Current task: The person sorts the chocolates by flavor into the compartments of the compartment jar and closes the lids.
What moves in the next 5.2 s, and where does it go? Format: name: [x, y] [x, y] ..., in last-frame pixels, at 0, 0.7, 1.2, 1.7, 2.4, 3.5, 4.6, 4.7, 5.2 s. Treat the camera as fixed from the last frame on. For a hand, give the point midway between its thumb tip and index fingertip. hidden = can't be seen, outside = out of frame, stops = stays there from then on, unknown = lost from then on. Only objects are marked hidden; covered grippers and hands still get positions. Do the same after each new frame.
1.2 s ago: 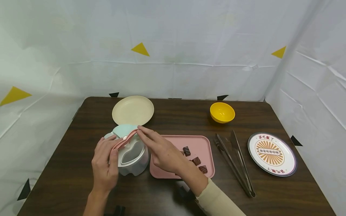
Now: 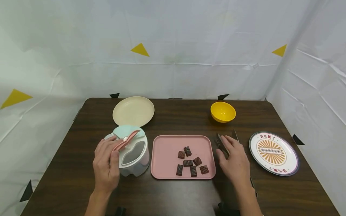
metal tongs: [237, 162] [238, 161] [238, 161] [232, 158] [219, 164] [219, 165] [178, 156] [175, 156] [162, 157]
square brown chocolate: [197, 161] [197, 161] [197, 161] [197, 161] [197, 161] [199, 158] [154, 149] [148, 149] [134, 152]
right hand: [218, 141] [236, 156] [237, 156] [231, 155] [221, 163] [220, 164] [188, 157] [182, 157] [169, 157]

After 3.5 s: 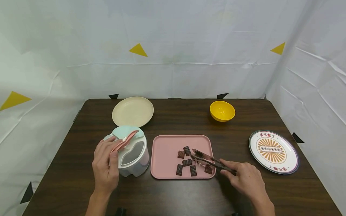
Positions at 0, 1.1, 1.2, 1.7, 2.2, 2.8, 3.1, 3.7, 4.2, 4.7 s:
metal tongs: [219, 164] [177, 155] [173, 156] [161, 157] [161, 156] [185, 155] [207, 158] [230, 169] stops
square brown chocolate: [198, 157] [153, 148] [147, 149] [133, 152] hidden hidden hidden hidden hidden hidden
right hand: [220, 163] [187, 156] [181, 156] [168, 157] [168, 156] [191, 156] [210, 158] [231, 170] stops

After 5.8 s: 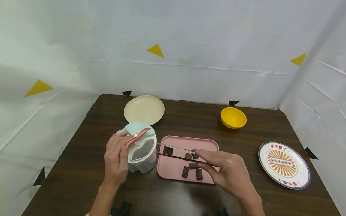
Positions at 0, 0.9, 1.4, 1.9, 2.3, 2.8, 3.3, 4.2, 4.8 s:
metal tongs: [190, 156] [169, 154] [177, 155] [204, 153] [204, 159] [204, 160] [204, 160] stops
right hand: [199, 157] [176, 153] [182, 154] [207, 153] [206, 159] [206, 160] [207, 159] [208, 160] [208, 157]

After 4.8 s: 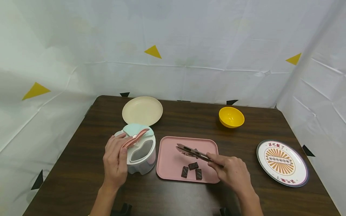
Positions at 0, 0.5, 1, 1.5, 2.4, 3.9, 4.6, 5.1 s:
metal tongs: [205, 158] [182, 154] [166, 156] [170, 155] [173, 153] [220, 152] [245, 165] [245, 167]
square brown chocolate: [186, 151] [160, 147] [144, 151] [144, 151] [145, 149] hidden hidden hidden
right hand: [207, 157] [188, 154] [173, 155] [177, 154] [179, 153] [219, 149] [245, 161] [244, 162]

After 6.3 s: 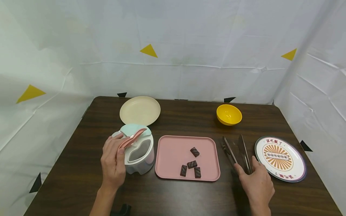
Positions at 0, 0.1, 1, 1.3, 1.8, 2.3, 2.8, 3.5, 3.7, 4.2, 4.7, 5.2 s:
left hand: [129, 143] [130, 142] [131, 142] [131, 143] [133, 147] [135, 147] [136, 148] [138, 150] [137, 151] [134, 157] [140, 156] [139, 155]
right hand: [243, 157] [242, 154] [156, 137] [147, 138] [149, 141] [148, 145] [149, 146] [144, 154] [147, 151] [153, 141] [150, 148] [151, 146]

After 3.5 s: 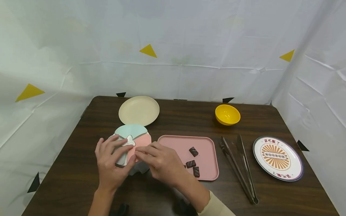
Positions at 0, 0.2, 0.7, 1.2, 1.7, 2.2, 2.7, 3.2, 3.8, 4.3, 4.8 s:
left hand: [137, 149] [136, 150] [134, 157] [139, 155] [138, 155] [136, 149] [130, 141] [126, 141] stops
right hand: [143, 153] [146, 151] [152, 141] [149, 148] [151, 146] [150, 143] [150, 141] [149, 141] [167, 143] [225, 145] [238, 158]

